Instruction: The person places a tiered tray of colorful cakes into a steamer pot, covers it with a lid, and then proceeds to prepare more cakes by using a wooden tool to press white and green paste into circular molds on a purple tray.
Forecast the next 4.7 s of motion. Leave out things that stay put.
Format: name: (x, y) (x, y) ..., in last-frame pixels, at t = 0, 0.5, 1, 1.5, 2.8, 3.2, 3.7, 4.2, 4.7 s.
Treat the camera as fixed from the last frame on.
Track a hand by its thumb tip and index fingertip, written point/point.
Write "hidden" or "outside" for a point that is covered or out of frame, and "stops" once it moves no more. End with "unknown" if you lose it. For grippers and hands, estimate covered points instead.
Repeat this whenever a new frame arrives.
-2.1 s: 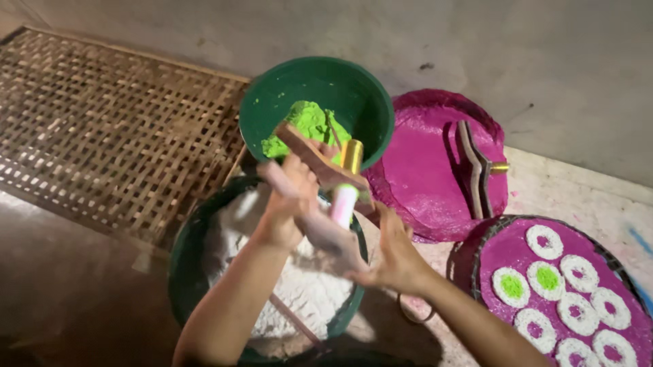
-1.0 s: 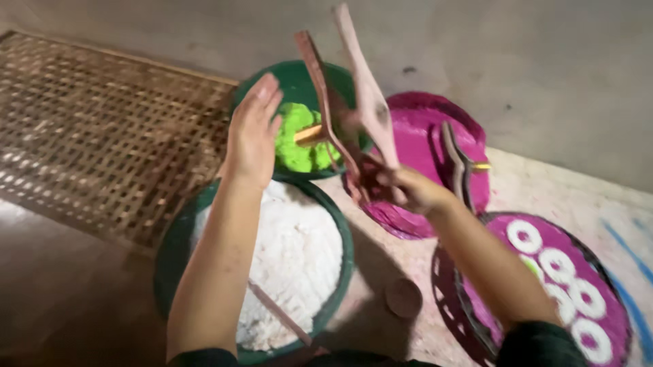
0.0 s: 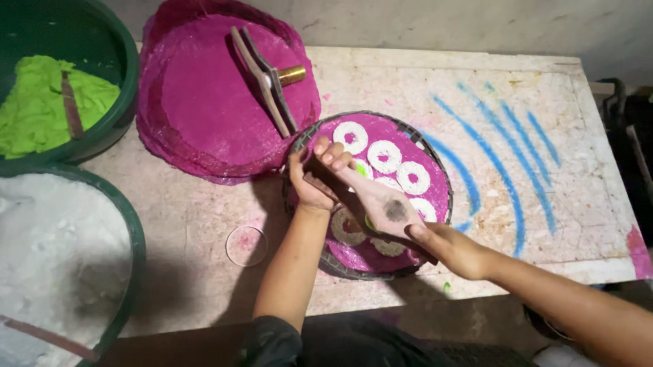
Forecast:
wooden dough press with brass nozzle: (380, 204) (380, 191) (434, 203) (438, 189) (481, 182) (479, 183) (495, 149) (471, 143) (431, 127)
left hand: (302, 149)/(317, 156) (310, 132)/(328, 141) (369, 140)/(386, 147) (383, 128)/(396, 137) (424, 113)/(438, 125) (417, 117)/(432, 134) (437, 73)/(453, 94) (413, 83)/(425, 102) (373, 64)/(386, 83)
right hand: (415, 225)/(415, 252) (412, 220)/(404, 229) (465, 236)/(456, 264) (463, 221)/(453, 243) (505, 209)/(491, 240) (494, 209)/(486, 233) (514, 173)/(501, 205) (490, 166)/(483, 191) (454, 145)/(449, 158)

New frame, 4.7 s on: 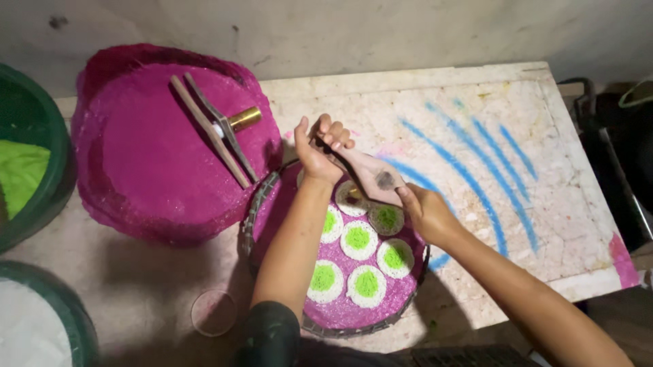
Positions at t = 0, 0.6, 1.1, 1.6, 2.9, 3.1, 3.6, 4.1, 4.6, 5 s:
wooden dough press with brass nozzle: (371, 176) (339, 160) (326, 161) (325, 140) (167, 188) stops
round purple liner with white and green cakes: (342, 245) (342, 245) (342, 245) (342, 245) (342, 245) (341, 235) (344, 226) (335, 224) (427, 183) (514, 141)
left hand: (305, 117)/(321, 134) (261, 97)/(280, 113) (241, 115)/(258, 130) (271, 131)/(303, 148) (247, 261)/(246, 243) (270, 221)/(266, 205) (274, 203)/(263, 197) (267, 196)/(260, 192) (395, 146)/(387, 144) (497, 105)/(491, 103)
right hand: (402, 187)/(404, 197) (372, 174)/(377, 195) (346, 168)/(355, 176) (358, 159)/(362, 176) (391, 189)/(394, 177) (416, 212)/(419, 198) (415, 202)/(408, 185) (409, 196)/(411, 192) (553, 161)/(551, 161) (636, 114)/(635, 111)

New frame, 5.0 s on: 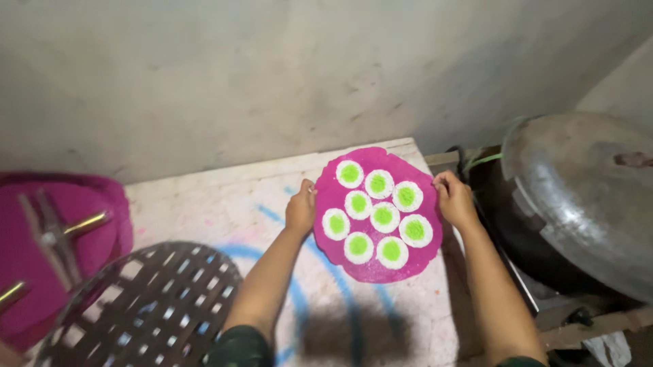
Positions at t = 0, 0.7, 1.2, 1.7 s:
round purple liner with white and green cakes: (377, 214) (384, 179) stops
left hand: (316, 190)/(312, 188) (208, 281)/(196, 265) outside outside
right hand: (439, 183)/(437, 180) (344, 264)/(342, 258) (134, 303)/(133, 295) (73, 264)/(79, 223)

